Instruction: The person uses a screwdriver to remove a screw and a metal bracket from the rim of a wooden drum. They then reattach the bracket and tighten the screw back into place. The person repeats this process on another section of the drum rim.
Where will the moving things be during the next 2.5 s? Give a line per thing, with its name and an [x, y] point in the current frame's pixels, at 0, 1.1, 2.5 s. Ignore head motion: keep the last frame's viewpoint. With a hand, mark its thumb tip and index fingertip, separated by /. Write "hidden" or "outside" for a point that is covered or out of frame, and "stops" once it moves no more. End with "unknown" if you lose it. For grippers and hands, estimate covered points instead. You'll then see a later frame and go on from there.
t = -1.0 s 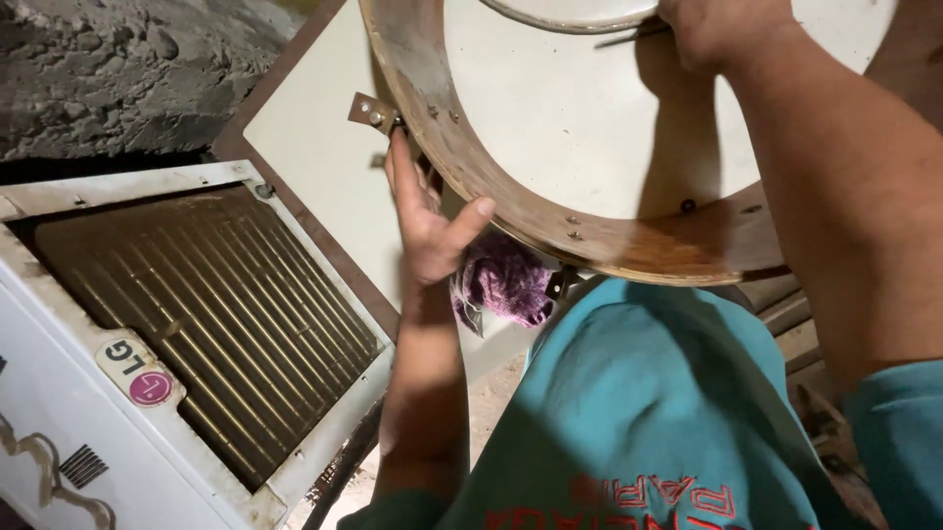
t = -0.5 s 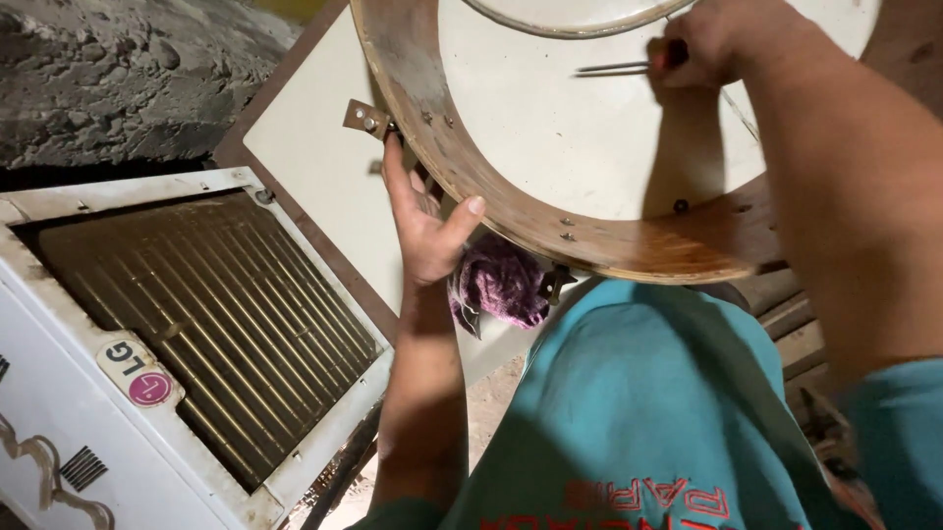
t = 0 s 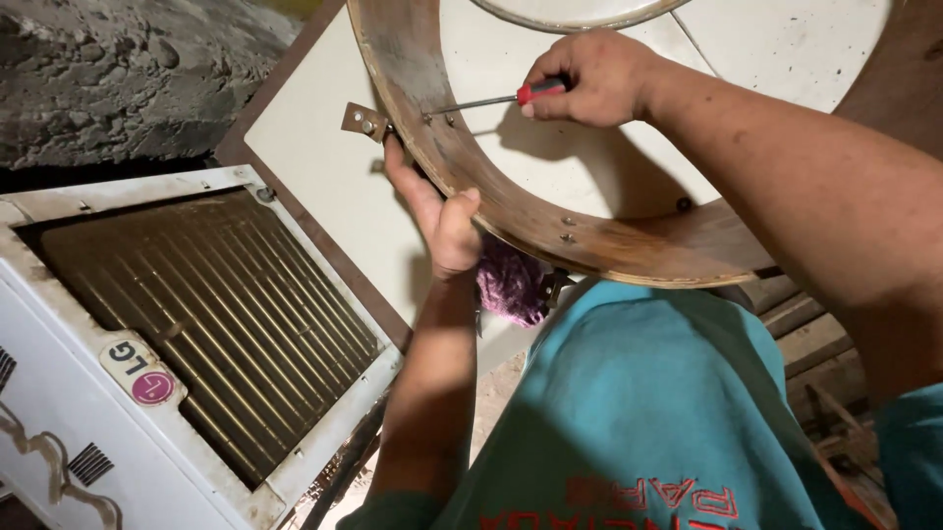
left hand: [471, 201]/[391, 140] [464, 180]/[402, 130] [464, 181]/[404, 127]
right hand: [526, 111]/[529, 99] [528, 110]/[531, 92] [578, 102]/[549, 61]

